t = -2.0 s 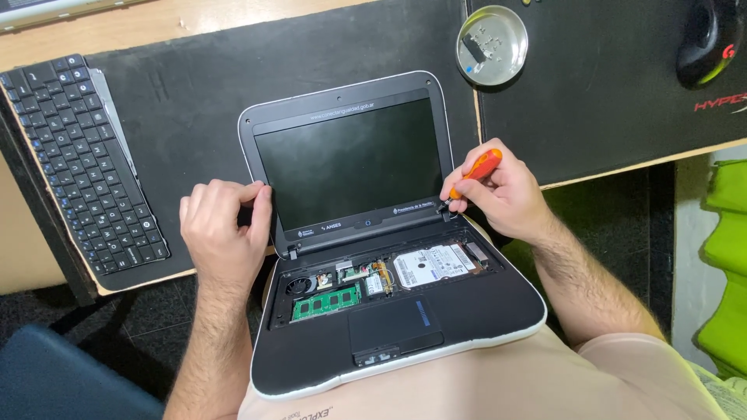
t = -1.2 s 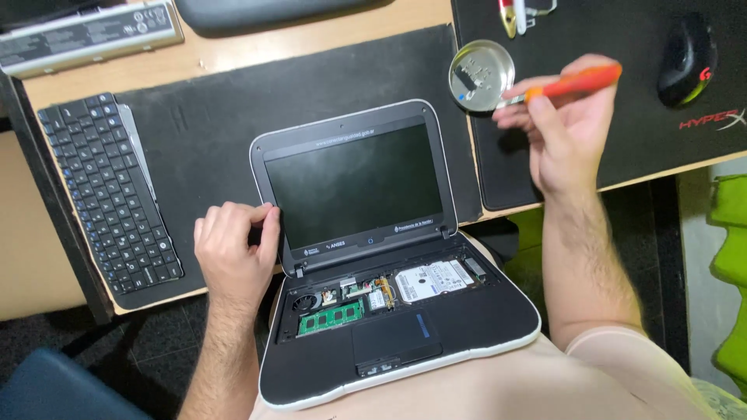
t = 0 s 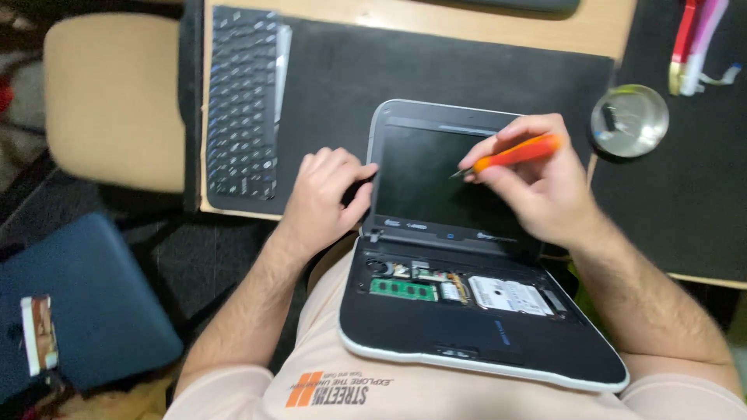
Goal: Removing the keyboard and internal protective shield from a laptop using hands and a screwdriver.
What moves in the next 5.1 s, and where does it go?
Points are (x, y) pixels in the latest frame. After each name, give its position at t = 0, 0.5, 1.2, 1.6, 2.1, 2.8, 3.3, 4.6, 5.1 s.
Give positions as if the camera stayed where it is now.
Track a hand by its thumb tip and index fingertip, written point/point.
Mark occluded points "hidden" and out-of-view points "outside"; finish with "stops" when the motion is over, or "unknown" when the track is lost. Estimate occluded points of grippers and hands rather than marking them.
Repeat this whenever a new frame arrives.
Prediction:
orange-red screwdriver: (511, 155) (387, 203) (381, 234) (377, 255) (377, 254) (376, 251) (370, 247) (377, 207) (452, 178)
left hand: (368, 183)/(370, 176) (364, 173)/(364, 171) stops
right hand: (485, 169)/(507, 140) (383, 218)/(375, 188) (361, 268)/(351, 253) (364, 280)/(358, 259) (365, 284)/(367, 256) (365, 285)/(362, 247) (362, 276)/(361, 250) (377, 214)/(355, 210) (474, 169)/(447, 163)

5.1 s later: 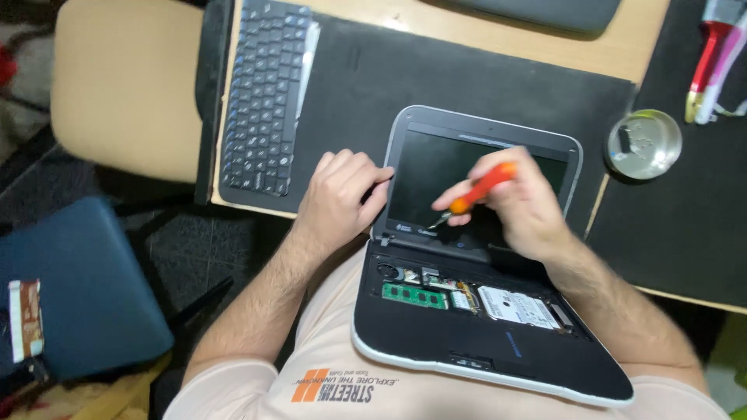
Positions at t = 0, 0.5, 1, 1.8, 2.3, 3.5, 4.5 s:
orange-red screwdriver: (476, 191) outside (740, 164) (633, 125) (622, 122) (608, 90) (645, 164)
right hand: (500, 184)/(471, 177) (707, 155)/(705, 156) (707, 146)/(695, 148) (601, 129)/(669, 96) (589, 130)/(651, 87) (575, 127)/(608, 49) (599, 159)/(695, 140)

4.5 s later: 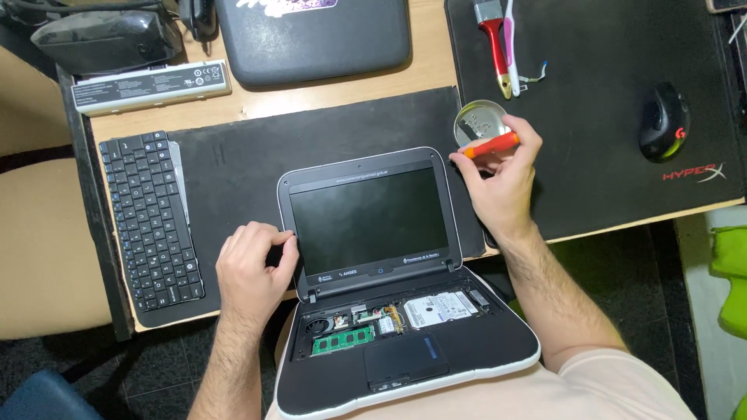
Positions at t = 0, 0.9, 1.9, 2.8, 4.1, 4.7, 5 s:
orange-red screwdriver: (488, 146) (481, 147) (477, 147) (282, 132) (281, 159) (270, 131) (265, 139)
left hand: (288, 236)/(290, 239) (288, 235)/(289, 239) (289, 235)/(289, 239) (279, 229)/(278, 208) stops
right hand: (456, 155)/(509, 116) (455, 156)/(499, 120) (448, 160)/(493, 114) (284, 161)/(256, 91) (291, 176)/(259, 140) (275, 169)/(240, 103) (279, 177)/(231, 119)

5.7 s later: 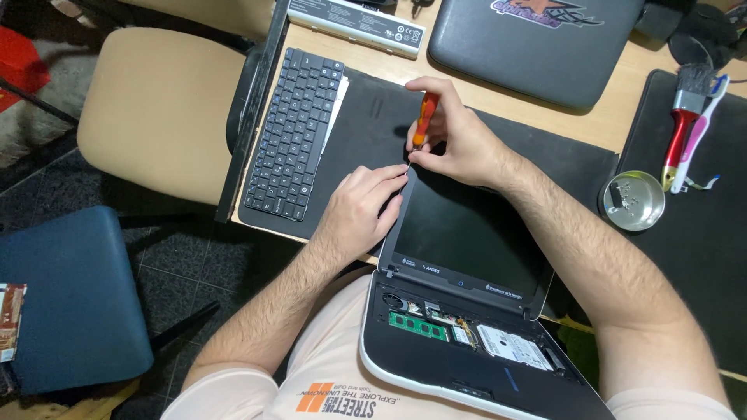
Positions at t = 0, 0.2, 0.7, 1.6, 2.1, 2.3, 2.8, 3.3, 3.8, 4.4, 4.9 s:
orange-red screwdriver: (424, 120) (423, 121) (402, 160) (488, 112) (509, 131) (509, 131) (485, 152) (503, 139) (507, 134) (483, 151) (536, 128)
left hand: (397, 195)/(405, 176) (397, 194)/(405, 177) (399, 195)/(404, 181) (404, 195)/(408, 172) (442, 179)/(439, 158) stops
right hand: (410, 157)/(405, 90) (411, 159)/(403, 90) (411, 165)/(374, 141) (458, 147)/(487, 70) (480, 159)/(520, 90) (480, 161)/(519, 90) (474, 168)/(485, 126) (479, 162)/(507, 110) (478, 161)/(516, 97) (467, 165)/(484, 126) (501, 161)/(548, 84)

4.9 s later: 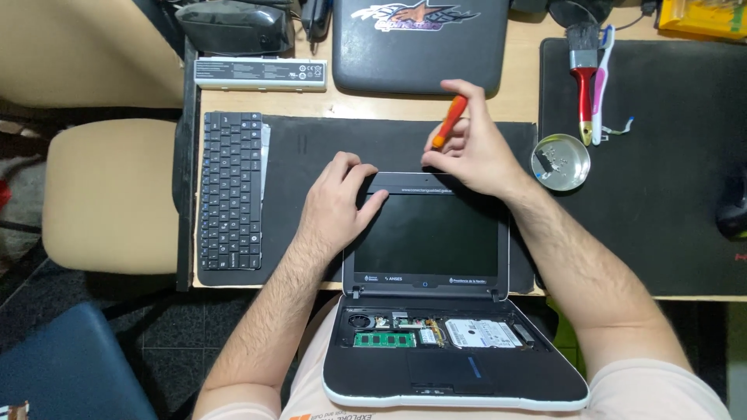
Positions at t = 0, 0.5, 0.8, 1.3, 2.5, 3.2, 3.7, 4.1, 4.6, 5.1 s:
orange-red screwdriver: (448, 124) (485, 136) (483, 139) (466, 163) (454, 140) stops
left hand: (382, 192)/(373, 173) (398, 195)/(374, 172) (398, 195)/(373, 173) (398, 194)/(373, 173) (430, 202)/(403, 175) (394, 201)/(357, 177) (390, 202)/(354, 180) (391, 200)/(353, 181) (354, 214)/(344, 205) (351, 228)/(346, 222)
right hand: (427, 162)/(445, 82) (462, 169)/(484, 97) (460, 169)/(476, 107) (458, 172)/(460, 141) (453, 201)/(481, 176) (471, 203)/(502, 184) (485, 200)/(503, 188) (491, 211)/(509, 191) (500, 218)/(512, 202) (498, 231)/(514, 221)

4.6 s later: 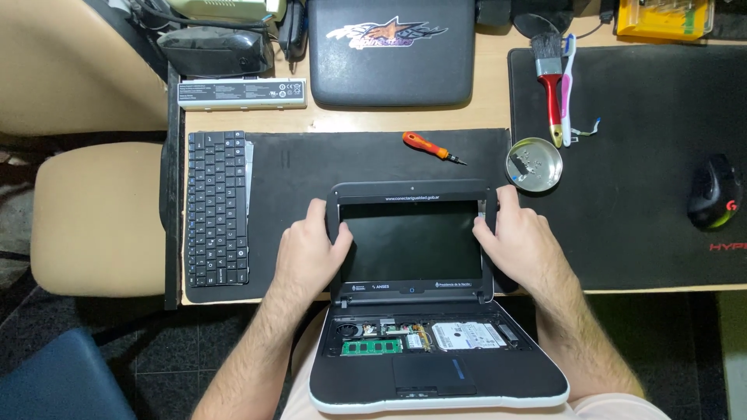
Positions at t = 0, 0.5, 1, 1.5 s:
left hand: (339, 225)/(330, 216) (337, 238)/(332, 233) (338, 247)/(332, 235) (338, 254)/(341, 243)
right hand: (481, 221)/(492, 205) (480, 233)/(495, 223) (485, 244)/(495, 221) (485, 251)/(484, 217)

